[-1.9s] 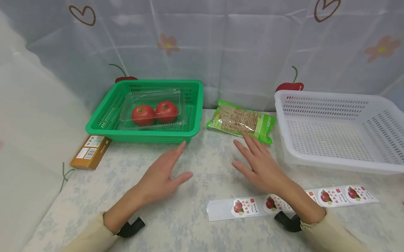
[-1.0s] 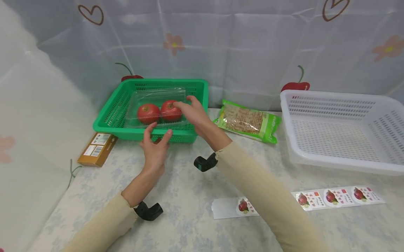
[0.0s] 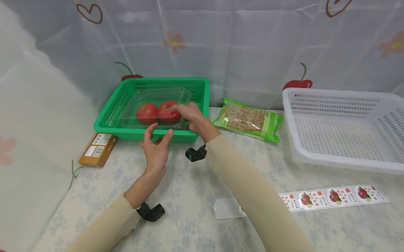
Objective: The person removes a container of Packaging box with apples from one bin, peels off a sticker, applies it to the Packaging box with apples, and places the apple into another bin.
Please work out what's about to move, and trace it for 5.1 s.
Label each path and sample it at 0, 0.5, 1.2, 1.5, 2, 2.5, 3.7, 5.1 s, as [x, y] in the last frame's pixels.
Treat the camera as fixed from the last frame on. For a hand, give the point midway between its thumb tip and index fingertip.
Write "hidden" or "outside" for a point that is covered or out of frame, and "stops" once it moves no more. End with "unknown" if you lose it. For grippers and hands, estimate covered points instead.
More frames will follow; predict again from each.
clear plastic box with two apples: [157, 109] [160, 109] [165, 95] [183, 97] [221, 121] [247, 146] [244, 155] [245, 155]
left hand: [165, 127] [165, 127] [165, 127] [165, 127] [165, 128] [165, 128] [165, 128] [165, 140]
right hand: [178, 108] [179, 108] [197, 95] [220, 101] [268, 115] [294, 143] [285, 152] [305, 173]

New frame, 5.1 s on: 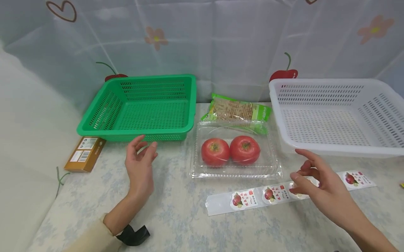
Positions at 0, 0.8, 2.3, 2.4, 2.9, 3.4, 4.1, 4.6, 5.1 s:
white fruit sticker: [244, 199] [244, 199] [235, 200] [237, 200] [249, 201] [259, 200] [243, 152] [233, 146] [231, 146]
left hand: [152, 140] [220, 202] [217, 204] [217, 204] [217, 205] [217, 205] [202, 187] [198, 155] [203, 156]
right hand: [293, 164] [232, 202] [236, 206] [237, 206] [247, 205] [262, 190] [251, 143] [239, 137] [237, 139]

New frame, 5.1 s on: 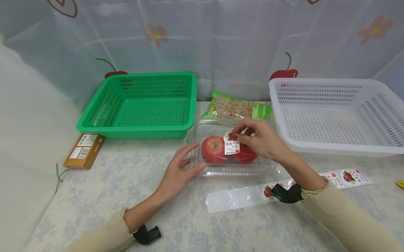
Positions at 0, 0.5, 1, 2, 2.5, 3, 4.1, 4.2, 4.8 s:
right hand: [237, 137] [235, 138] [236, 135] [229, 145] [232, 143] [241, 145] [234, 149] [232, 146] [236, 144]

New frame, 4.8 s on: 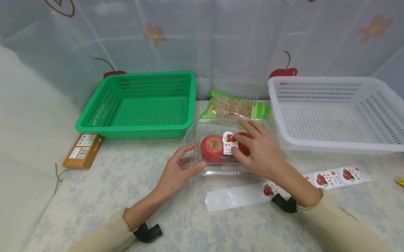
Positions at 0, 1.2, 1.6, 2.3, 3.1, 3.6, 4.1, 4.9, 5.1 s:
clear plastic box with two apples: [232, 147] [232, 147] [232, 147] [232, 147] [232, 147] [232, 147] [233, 145] [244, 151] [253, 147]
white fruit sticker: [230, 143] [230, 142] [229, 142] [229, 142] [230, 141] [230, 141] [230, 141] [239, 146] [246, 141]
right hand: [235, 143] [239, 150] [234, 145] [234, 144] [280, 143] [353, 135] [349, 134] stops

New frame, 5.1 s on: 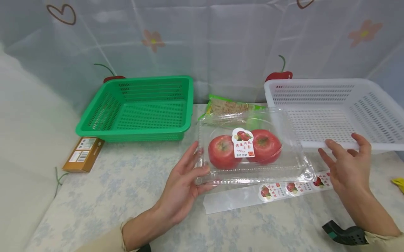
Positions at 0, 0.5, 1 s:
clear plastic box with two apples: [249, 148] [301, 104] [326, 103]
white fruit sticker: [243, 143] [297, 98] [330, 92]
left hand: [204, 153] [257, 109] [301, 97]

